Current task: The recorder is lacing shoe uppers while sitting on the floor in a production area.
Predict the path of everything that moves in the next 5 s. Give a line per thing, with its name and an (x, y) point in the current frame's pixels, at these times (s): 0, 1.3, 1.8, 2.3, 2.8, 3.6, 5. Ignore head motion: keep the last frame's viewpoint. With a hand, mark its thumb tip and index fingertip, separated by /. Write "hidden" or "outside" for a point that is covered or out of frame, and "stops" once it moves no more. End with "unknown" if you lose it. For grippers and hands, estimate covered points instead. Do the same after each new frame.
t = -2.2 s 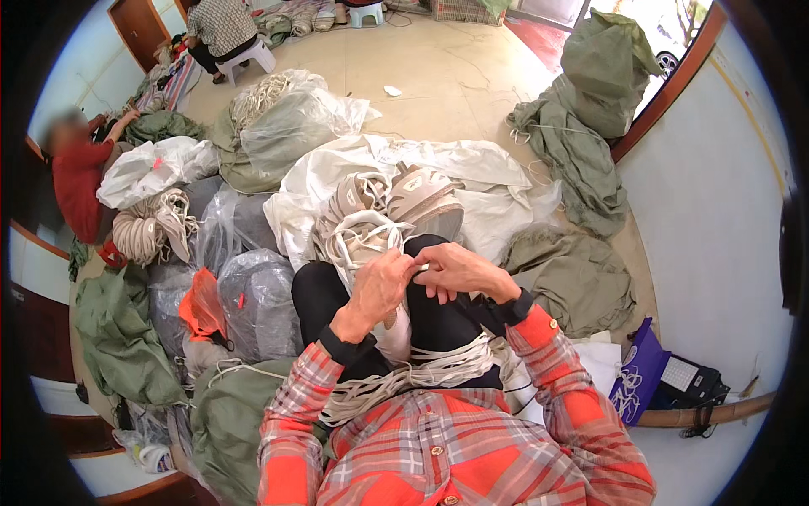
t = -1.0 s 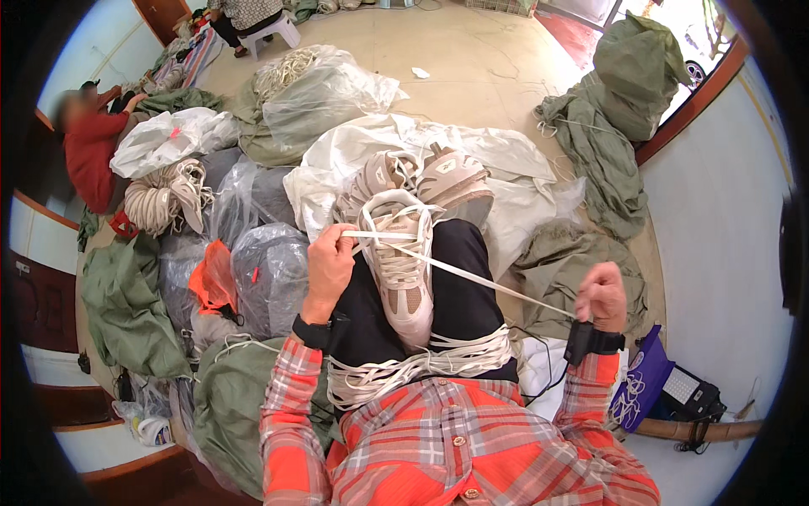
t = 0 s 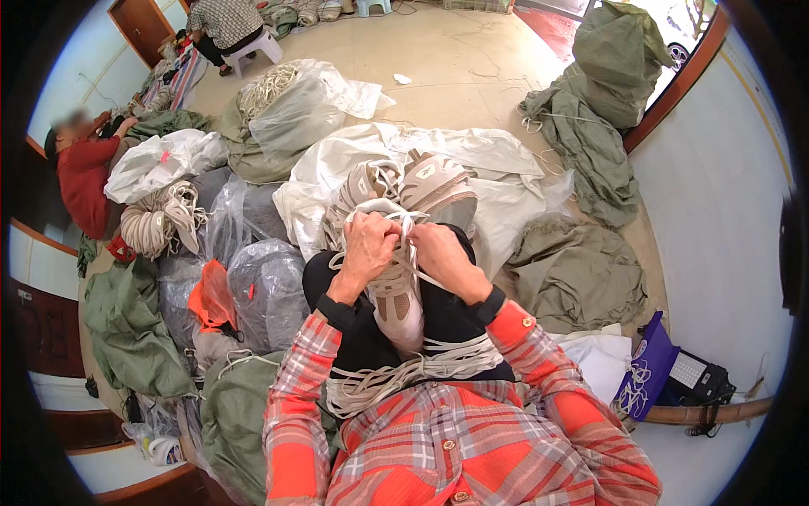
beige shoe upper: (393, 276) (383, 275) (391, 275) (390, 274) (382, 280) (387, 273) (354, 191)
white shoelace: (398, 247) (375, 252) (396, 253) (385, 239) (378, 265) (389, 268) hidden
stack of beige shoe uppers: (439, 191) (439, 191) (439, 191) (439, 191) (439, 191) (429, 176) (417, 176)
left hand: (396, 236)/(399, 233) (310, 249)/(308, 248) (380, 248)/(382, 244) (370, 211)/(375, 217) (373, 272)/(374, 265) (371, 219)/(362, 222) (366, 249)/(382, 231)
right hand: (415, 241)/(414, 235) (416, 270)/(420, 267) (403, 259)/(409, 255) (393, 203)/(394, 200) (390, 270)/(376, 260) (454, 169)/(454, 148) (452, 177)/(444, 158)

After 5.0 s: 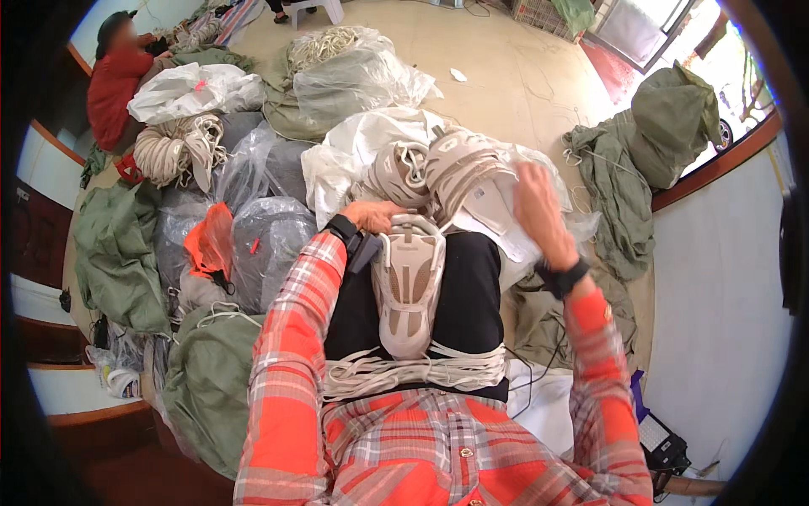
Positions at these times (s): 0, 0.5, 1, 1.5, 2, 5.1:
beige shoe upper: (410, 285) (417, 290) (426, 294) (428, 302) (421, 292) (413, 283)
stack of beige shoe uppers: (474, 183) (486, 195) stops
left hand: (398, 240)/(418, 226) (400, 248)/(396, 226) (411, 259)/(407, 235) (434, 281)/(408, 249) (437, 279)/(408, 243) (112, 303)/(114, 315)
right hand: (508, 196)/(506, 174) (419, 244)/(429, 245) (417, 250)/(418, 243) (452, 276)/(452, 252) (454, 268)/(455, 247) (735, 369)/(739, 365)

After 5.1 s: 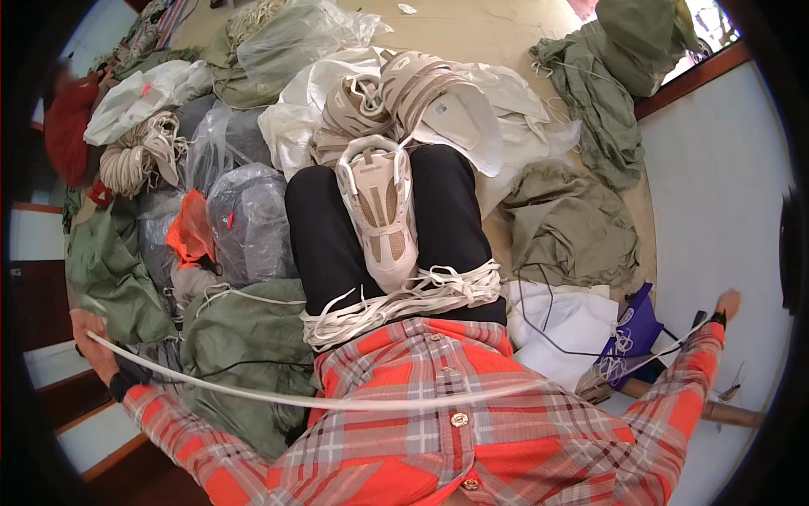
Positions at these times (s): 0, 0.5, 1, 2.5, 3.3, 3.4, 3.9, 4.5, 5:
beige shoe upper: (380, 213) (380, 213) (394, 207) (396, 202) (398, 202) (397, 202) (397, 206) (405, 201) (405, 201)
white shoelace: (392, 405) (430, 217) (411, 229) (408, 232) (408, 230) (404, 229) (400, 223) (420, 223) (419, 216)
left hand: (72, 307)/(77, 322) (364, 222)/(350, 223) (412, 238)/(381, 239) (410, 239)/(382, 242) (409, 240)/(382, 243) (409, 241)/(382, 243) (390, 222)/(385, 218) (309, 158)/(315, 163) (73, 358)/(72, 354)
right hand: (716, 291)/(719, 288) (442, 220)/(437, 214) (420, 221)/(423, 218) (409, 221)/(409, 222) (415, 222)/(411, 218) (412, 220)/(409, 216) (408, 219)/(411, 209) (528, 255)/(518, 232) (647, 241)/(648, 243)

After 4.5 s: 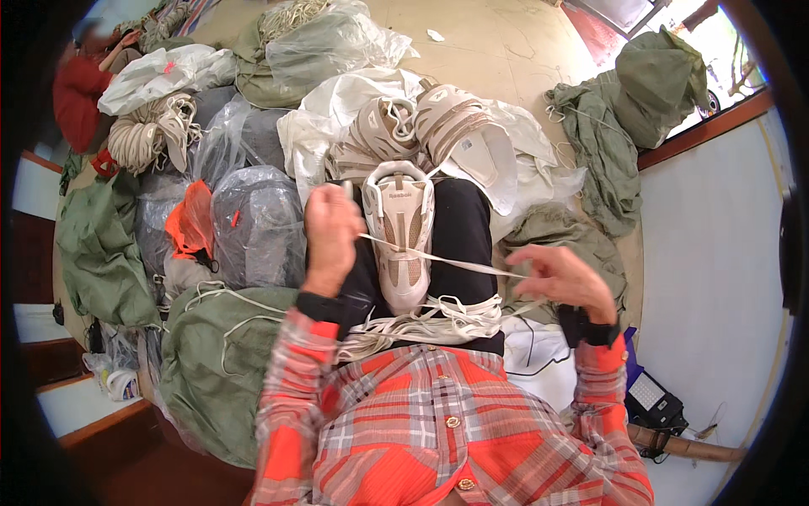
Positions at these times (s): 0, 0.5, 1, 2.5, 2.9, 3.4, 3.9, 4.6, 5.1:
white shoelace: (423, 256) (421, 249) (399, 251) (530, 222) (506, 225) (433, 242) (432, 207) (426, 239) (438, 225)
left hand: (323, 187)/(329, 192) (86, 343)/(86, 339) (180, 259)/(185, 251) (342, 235)/(343, 237) (349, 235)/(356, 238) (348, 195)/(355, 196) (429, 202)/(429, 193) (386, 212)/(388, 189) (392, 256)/(391, 241)
right hand: (528, 290)/(520, 267) (657, 276)/(658, 277) (469, 254)/(461, 241) (681, 210)/(686, 197) (680, 205)/(676, 189) (624, 182)/(617, 176) (438, 197)/(438, 191) (439, 163)/(438, 165) (463, 156)/(464, 139)

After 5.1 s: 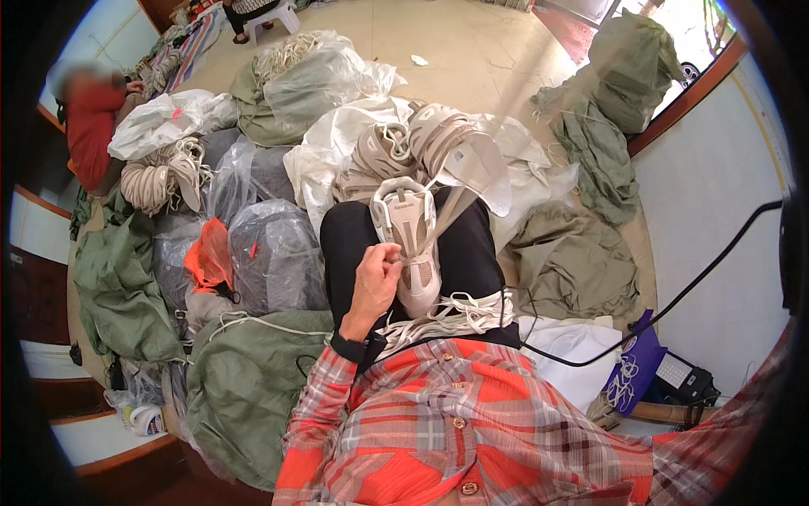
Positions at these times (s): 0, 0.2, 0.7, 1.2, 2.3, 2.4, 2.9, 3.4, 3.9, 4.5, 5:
beige shoe upper: (408, 245) (408, 246) (409, 247) (409, 248) (408, 246) (408, 246) (408, 243) (408, 247) (413, 245) (410, 244) (430, 236)
white shoelace: (436, 231) (439, 214) (414, 198) (430, 209) (414, 258) (414, 258) (419, 259) (414, 263) (411, 258) (406, 247) (406, 217)
left hand: (399, 265)/(396, 251) (409, 258)/(410, 253) (426, 265)/(417, 266) (426, 258)/(418, 262) (251, 287)/(246, 283) (279, 277)/(277, 274) (416, 254)/(420, 252) (415, 254)/(413, 257) (403, 226)/(399, 220) (87, 228)/(92, 203) unknown
right hand: (450, 167)/(449, 152) (418, 237)/(428, 221) (585, 240)/(599, 216) (738, 230)/(739, 209) (530, 231)/(522, 228) (505, 235)/(500, 232) (430, 262)/(434, 257) (438, 263)/(436, 262) (436, 255)/(437, 250) (459, 288)/(462, 279) (375, 239)/(381, 247)

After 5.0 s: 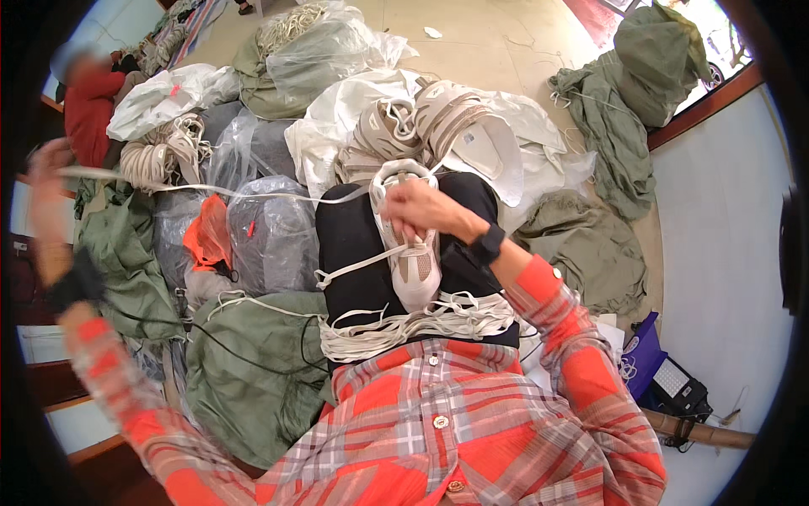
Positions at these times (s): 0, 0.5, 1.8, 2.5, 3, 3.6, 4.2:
beige shoe upper: (408, 237) (382, 246) (382, 246) (382, 241) (388, 240) (390, 237) (389, 248)
white shoelace: (379, 215) (371, 279) (432, 276) (381, 266) (387, 268) (393, 265) (393, 258)
right hand: (345, 245)/(353, 252) (375, 192)/(372, 186) (479, 333)/(476, 324) (388, 260)/(379, 260) (387, 254)/(389, 260) (387, 253)/(391, 255) (402, 177)/(385, 176)

